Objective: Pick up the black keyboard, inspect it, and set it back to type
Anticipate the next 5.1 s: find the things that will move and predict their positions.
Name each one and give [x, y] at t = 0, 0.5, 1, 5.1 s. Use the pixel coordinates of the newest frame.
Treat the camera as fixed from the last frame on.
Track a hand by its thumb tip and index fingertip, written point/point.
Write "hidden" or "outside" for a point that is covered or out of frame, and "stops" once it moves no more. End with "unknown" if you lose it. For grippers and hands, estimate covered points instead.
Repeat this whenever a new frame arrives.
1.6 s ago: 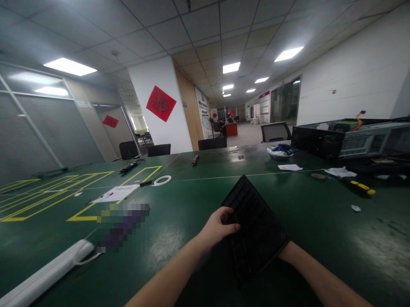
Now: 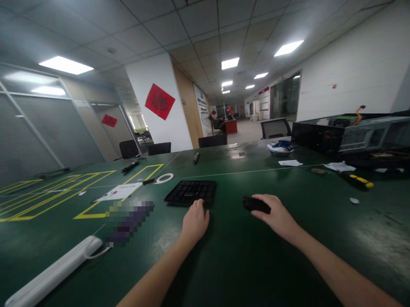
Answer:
black plastic grid tray (keyboard-like): [192, 193] [192, 193] [192, 193] [270, 219]
black computer mouse: [256, 205] [331, 199] [305, 195] hidden
left hand: [206, 211]/[204, 203] [208, 212]/[206, 216] [210, 210]/[205, 220] [246, 216]/[247, 215]
right hand: [255, 210]/[253, 197] [323, 199]/[333, 191] [301, 198]/[307, 190] unknown

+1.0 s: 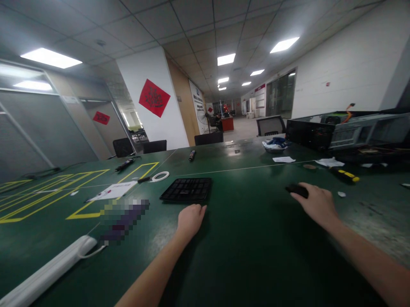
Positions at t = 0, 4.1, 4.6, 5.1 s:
black plastic grid tray (keyboard-like): [187, 190] [262, 214] stops
left hand: [205, 207]/[201, 216] [241, 212]/[241, 210] [210, 208]/[210, 209] [209, 197]/[209, 199]

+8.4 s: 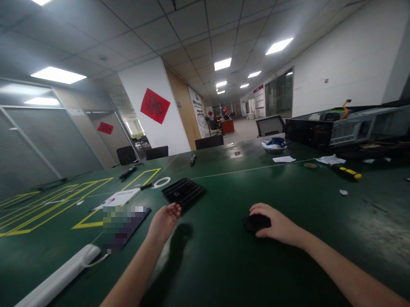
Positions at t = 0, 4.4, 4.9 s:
black plastic grid tray (keyboard-like): [184, 193] [269, 224] [213, 188]
left hand: [172, 209]/[177, 207] [256, 225]/[247, 211] [209, 191]/[204, 196]

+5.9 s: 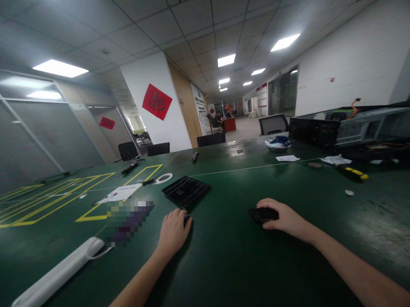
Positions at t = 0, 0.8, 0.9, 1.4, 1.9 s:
black computer mouse: [263, 215] [347, 201] [346, 199] stops
left hand: [189, 218]/[187, 216] [191, 215]/[186, 212] [194, 218]/[192, 213] [238, 283]/[246, 274] [193, 221]/[194, 223]
right hand: [264, 225]/[257, 209] [347, 195]/[356, 186] [354, 194]/[360, 187] [345, 199]/[351, 191] [342, 202]/[348, 192]

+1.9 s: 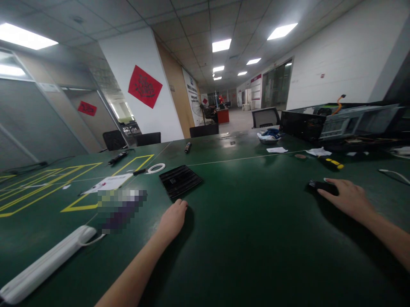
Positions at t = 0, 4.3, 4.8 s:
black plastic grid tray (keyboard-like): [181, 182] [249, 227] [244, 223]
left hand: [187, 209]/[188, 210] [224, 223]/[227, 221] [214, 213]/[215, 215]

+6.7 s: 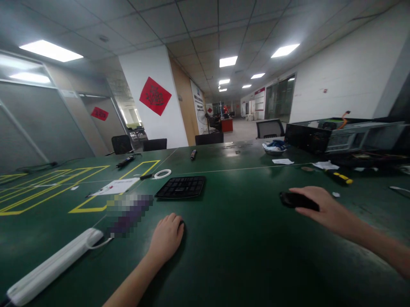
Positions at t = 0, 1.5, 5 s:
black plastic grid tray (keyboard-like): [181, 188] [186, 188] [252, 228]
black computer mouse: [298, 201] [250, 211] hidden
left hand: [183, 223]/[184, 224] [179, 186]/[176, 191] [227, 226]/[231, 220]
right hand: [297, 210]/[291, 193] [249, 215]/[249, 205] unknown

